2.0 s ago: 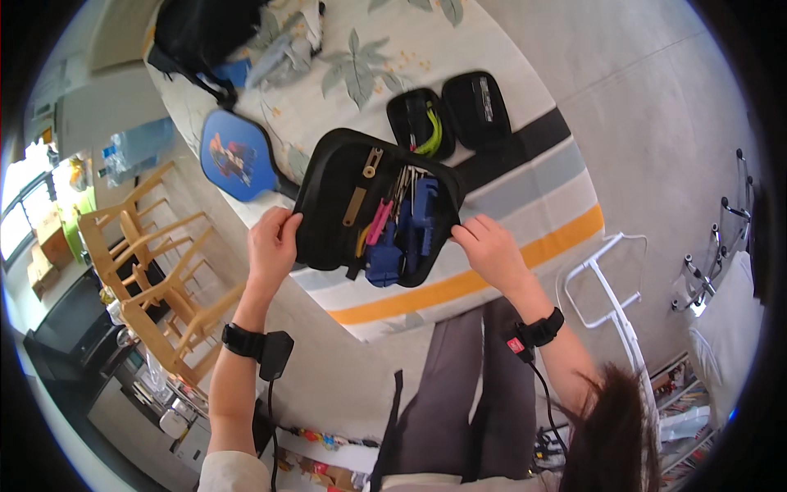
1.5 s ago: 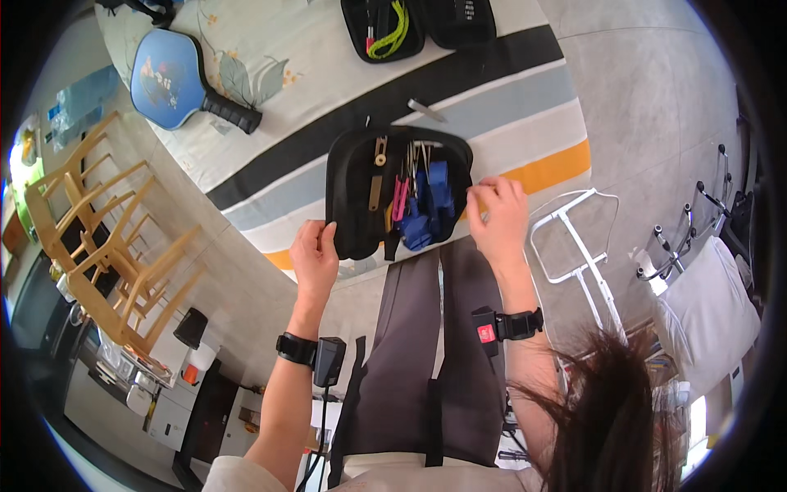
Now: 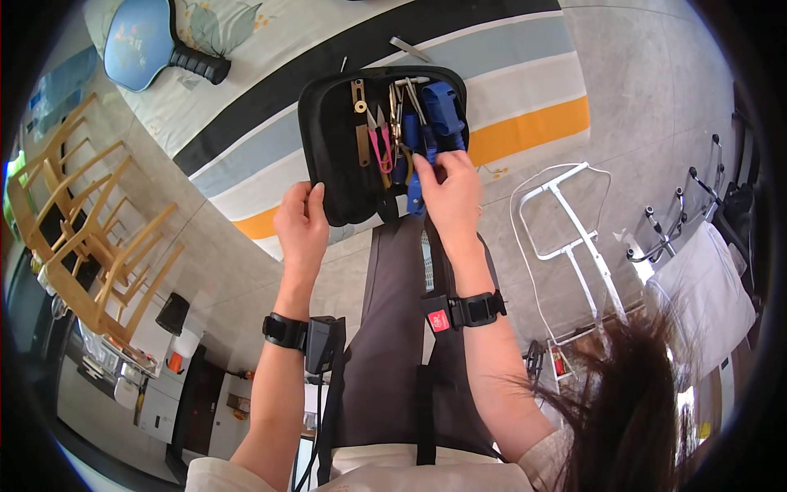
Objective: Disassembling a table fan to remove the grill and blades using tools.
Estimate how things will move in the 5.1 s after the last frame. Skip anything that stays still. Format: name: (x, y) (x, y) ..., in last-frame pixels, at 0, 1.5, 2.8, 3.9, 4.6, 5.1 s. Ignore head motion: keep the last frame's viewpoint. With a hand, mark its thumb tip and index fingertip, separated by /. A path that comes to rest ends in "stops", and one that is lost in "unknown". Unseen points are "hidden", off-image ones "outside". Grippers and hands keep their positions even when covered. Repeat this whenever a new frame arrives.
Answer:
blue watch link remover: (443, 111) (462, 63) stops
blue watch case holder: (418, 191) (416, 183) hidden (410, 181) (359, 180) (367, 179)
right hand: (412, 164)/(425, 165) (439, 139)/(444, 138) (388, 157)/(401, 162) (410, 166)/(444, 147) (344, 184)/(381, 139) (398, 179)/(412, 169)

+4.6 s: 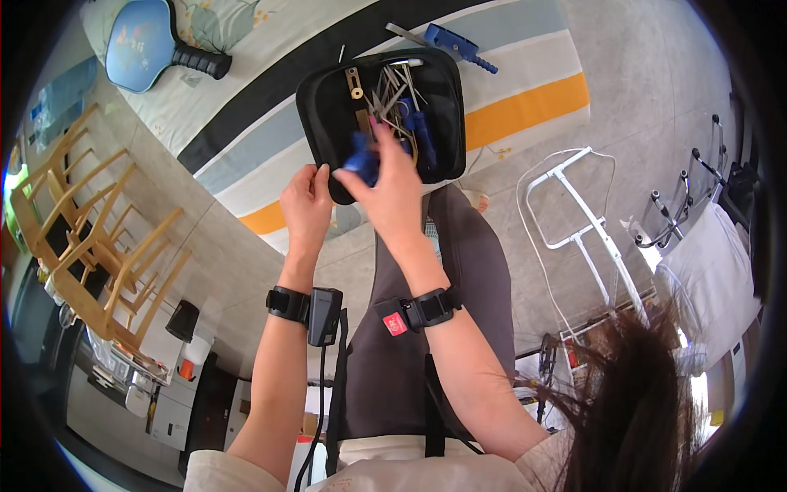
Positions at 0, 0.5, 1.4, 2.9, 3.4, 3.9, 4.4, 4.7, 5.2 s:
black zippered tool case: (381, 121) (380, 122) (382, 122) (380, 125) (373, 106) stops
yellow-handled needle-nose pliers: (409, 141) (409, 141) (409, 141) (394, 155) (396, 161) (672, 305) (643, 436) (622, 429) (595, 408)
left hand: (324, 167)/(319, 176) (322, 166)/(316, 178) (322, 165)/(315, 178) (310, 162)/(309, 171) (270, 137)/(260, 140) (641, 324)/(626, 316) (642, 450)/(632, 450) (608, 439)/(607, 435) (578, 427)/(586, 420)
right hand: (347, 170)/(381, 124) (401, 165)/(414, 155) (429, 156)/(439, 153) (407, 178)/(404, 166) (417, 199)/(402, 177) (639, 336)/(635, 309) (633, 445)/(628, 436) (608, 438)/(608, 429) (599, 405)/(592, 397)

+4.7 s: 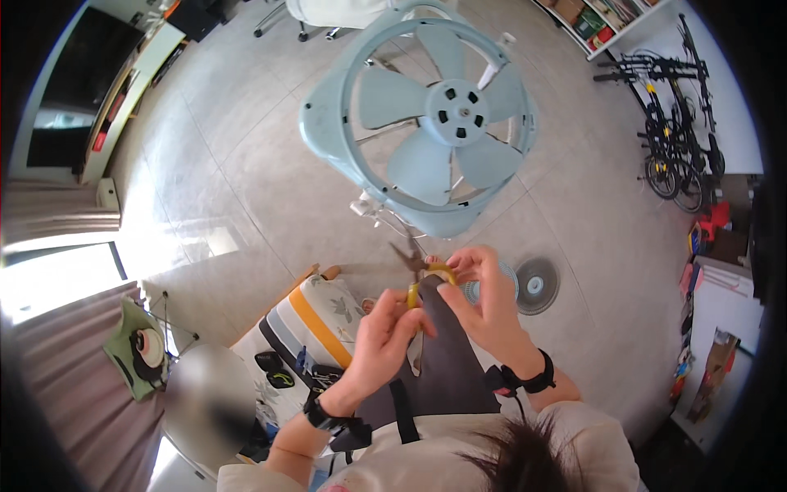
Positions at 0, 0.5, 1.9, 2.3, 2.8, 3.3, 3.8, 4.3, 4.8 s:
yellow-handled needle-nose pliers: (419, 267) (493, 216) (481, 141) (484, 147) (493, 146) (481, 139) (480, 142) (476, 147) (472, 163)
light blue five-blade fan rotor: (456, 112) (456, 112) (456, 112) (456, 112) (452, 118) (450, 115) (450, 115) (443, 128) (434, 119)
left hand: (417, 311)/(420, 306) (486, 282)/(485, 260) (283, 173)/(275, 161) (312, 132)/(304, 117) (356, 112)/(347, 89) (358, 119)/(346, 97) (356, 126)/(347, 102) (401, 151)/(415, 123) (451, 141)/(465, 133)
right hand: (437, 289)/(454, 259) (484, 218)/(485, 222) (485, 156)/(492, 148) (487, 163)/(494, 150) (497, 164)/(500, 147) (481, 156)/(488, 148) (476, 157)/(486, 149) (473, 159)/(484, 152) (465, 166)/(479, 144)

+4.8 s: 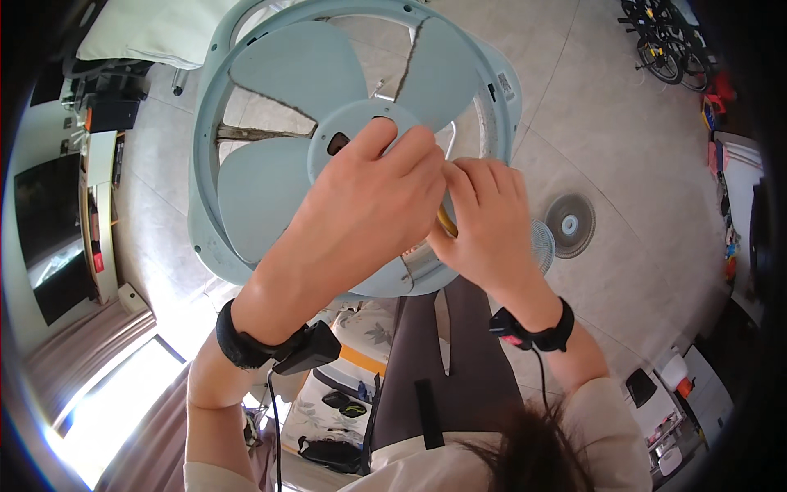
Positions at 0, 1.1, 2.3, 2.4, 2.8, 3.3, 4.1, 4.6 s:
yellow-handled needle-nose pliers: (440, 207) (438, 175) (442, 171) (443, 171) (445, 163) (437, 148) (427, 133) (446, 145)
light blue five-blade fan rotor: (366, 150) (370, 163) (375, 160) (374, 160) (377, 160) (372, 156) (374, 170) (375, 169)
left hand: (392, 203)/(409, 179) (241, 242)/(256, 262) (255, 251)/(272, 272) (255, 252)/(271, 273) (252, 251)/(268, 267) (260, 256)/(275, 273) (231, 240)/(246, 256) (230, 240)/(246, 253)
right hand: (433, 213)/(440, 180) (457, 177)/(452, 159) (461, 181)/(443, 157) (460, 185)/(444, 162) (470, 169)/(453, 154) (464, 144)/(447, 136) (443, 102)/(442, 102) (465, 123)/(452, 117)

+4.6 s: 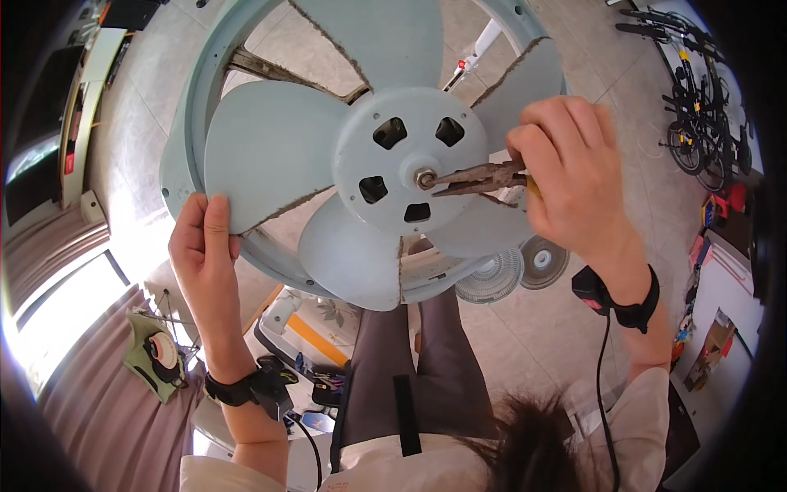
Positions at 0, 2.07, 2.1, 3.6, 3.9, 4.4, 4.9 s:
yellow-handled needle-nose pliers: (507, 175) (446, 279) (450, 277) (431, 204) (431, 194) (426, 189) (429, 202)
left hand: (216, 195)/(231, 215) (434, 329)/(426, 338) (433, 327)/(426, 338) (398, 258)/(402, 244) (391, 263)/(395, 247) (375, 250)/(381, 227) (376, 278)/(380, 253)
right hand: (534, 160)/(527, 150) (451, 297)/(453, 316) (454, 292)/(457, 311) (383, 241)/(457, 225) (378, 236)/(463, 213) (384, 227)/(461, 219) (386, 252)/(462, 230)

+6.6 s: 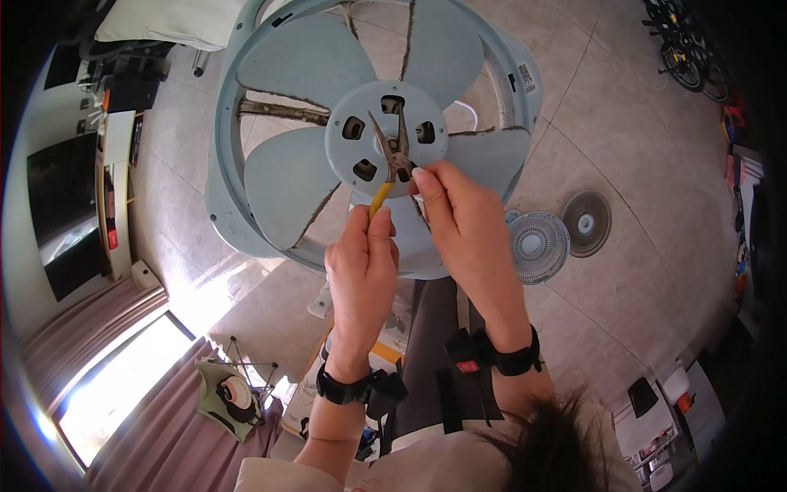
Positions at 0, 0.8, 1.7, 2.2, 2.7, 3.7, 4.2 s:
yellow-handled needle-nose pliers: (398, 164) (405, 156) (416, 151) (413, 152) (423, 150) (424, 142) (428, 137)
left hand: (382, 210)/(383, 236) (386, 210)/(395, 214) (344, 189)/(332, 172) (370, 141)/(392, 109) (299, 190)/(261, 168) (261, 213)/(281, 229) (260, 216)/(282, 233)
right hand: (422, 175)/(426, 189) (368, 191)/(430, 164) (400, 176)/(442, 165) (402, 178)/(442, 161) (405, 182)/(460, 154) (432, 162)/(456, 122) (441, 151)/(448, 101)

